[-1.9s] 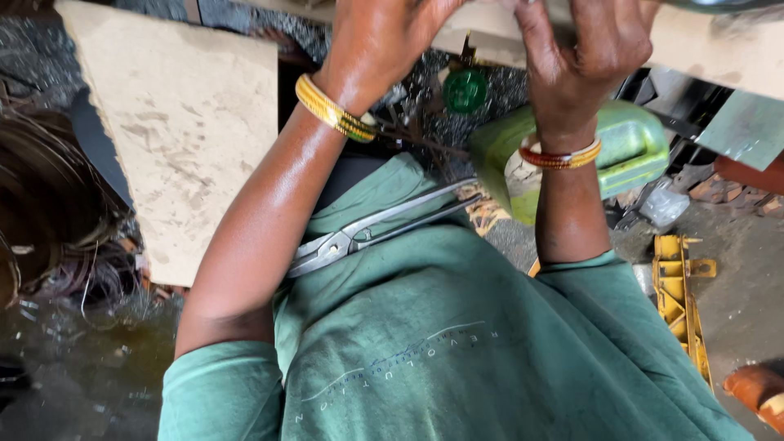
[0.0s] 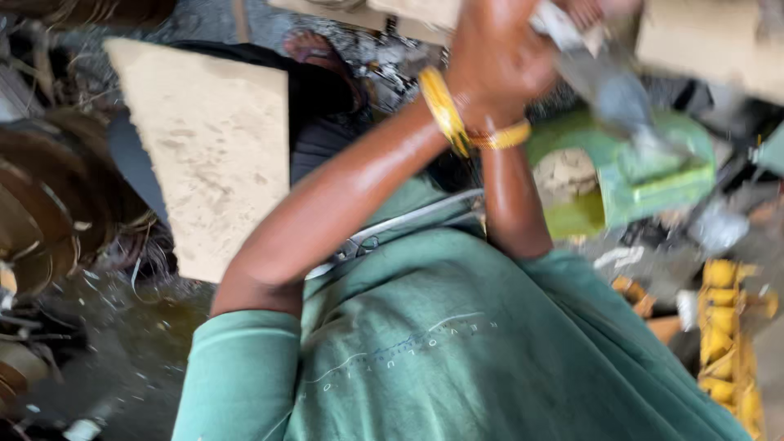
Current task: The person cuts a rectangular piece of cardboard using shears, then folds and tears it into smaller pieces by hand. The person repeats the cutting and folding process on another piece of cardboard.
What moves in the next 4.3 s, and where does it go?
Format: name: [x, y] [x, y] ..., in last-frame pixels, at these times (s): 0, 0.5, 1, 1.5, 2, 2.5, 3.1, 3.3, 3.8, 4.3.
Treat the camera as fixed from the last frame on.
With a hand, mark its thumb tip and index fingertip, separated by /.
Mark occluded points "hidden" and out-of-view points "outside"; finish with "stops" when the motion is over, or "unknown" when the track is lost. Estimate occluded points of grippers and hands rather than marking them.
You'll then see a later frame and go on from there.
stained tan cardboard sheet: [214, 147] [214, 147] [261, 143] [183, 153] [215, 182] [184, 152] [203, 141] [204, 143] [207, 152] [219, 154]
steel shears: [386, 233] [386, 233] [342, 242] [353, 224] stops
left hand: [559, 31]/[550, 33] [635, 8]/outside [241, 201]/[183, 163] [186, 194]/[165, 167] [237, 243]/[217, 221] [168, 174]/[115, 181] [200, 177]/[180, 173] [205, 180]/[162, 141] [227, 183]/[195, 157] [229, 182]/[199, 165]
right hand: [463, 7]/[486, 7] [490, 36]/[515, 17] [402, 235]/[385, 201] [263, 210]/[222, 213] [264, 250]/[251, 212] [185, 126]/[167, 89] [200, 121]/[197, 95] [204, 122]/[195, 95] [219, 151]/[180, 122] [262, 174]/[203, 157]

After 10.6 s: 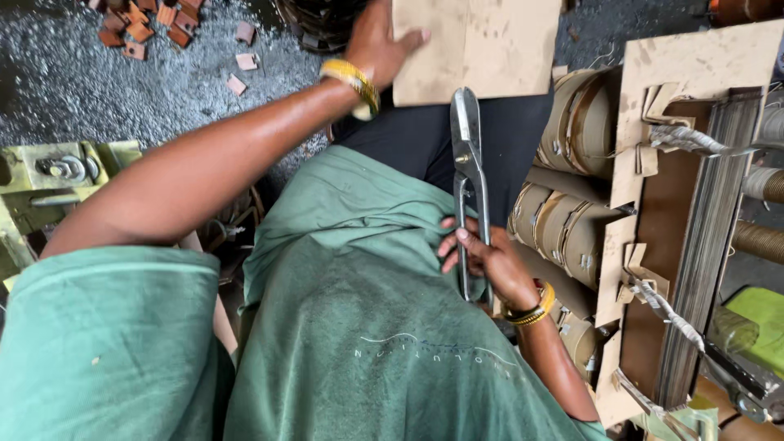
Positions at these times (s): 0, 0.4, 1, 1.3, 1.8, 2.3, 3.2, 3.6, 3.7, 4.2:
stained tan cardboard sheet: [478, 37] [473, 63] [473, 75] [475, 76] [470, 88] [474, 109] [522, 89] stops
steel shears: [469, 184] [467, 199] [461, 181] [463, 176] [464, 175] [471, 160] [459, 197] [471, 199] [454, 202] [444, 189]
small rectangular cardboard piece: hidden hidden hidden hidden hidden hidden [448, 74] [476, 70] [460, 74] [468, 86]
left hand: [426, 38]/[404, 5] [426, 49]/[416, 22] [420, 76]/[399, 27] [422, 87]/[403, 40] [425, 103]/[410, 60] [427, 124]/[413, 83] [448, 72]/[449, 41] [478, 39]/[467, 32] [460, 51]/[452, 60] [476, 78]/[491, 34]
right hand: [460, 232]/[445, 229] [456, 239]/[446, 230] [445, 219]/[445, 234] [446, 218]/[440, 227] [447, 205]/[445, 218] [446, 191]/[443, 203] [456, 245]/[446, 238] [459, 254]/[453, 243] [450, 257]/[449, 240] [442, 237]/[442, 219]

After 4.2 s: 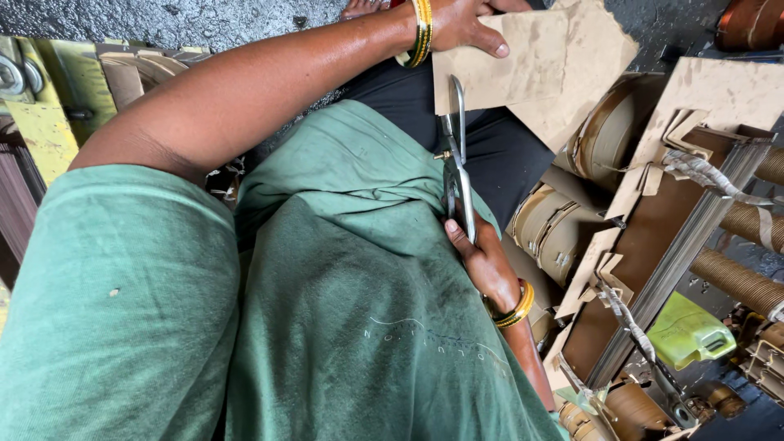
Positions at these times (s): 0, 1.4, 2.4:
steel shears: [456, 172] [452, 166] [430, 168]
small rectangular cardboard piece: [502, 61] [495, 77] [449, 70]
left hand: [515, 55]/[543, 8] [497, 66]/[511, 20] [443, 62]/[467, 20]
right hand: [446, 221]/[445, 200] [438, 208]/[445, 198] [427, 217]/[426, 200]

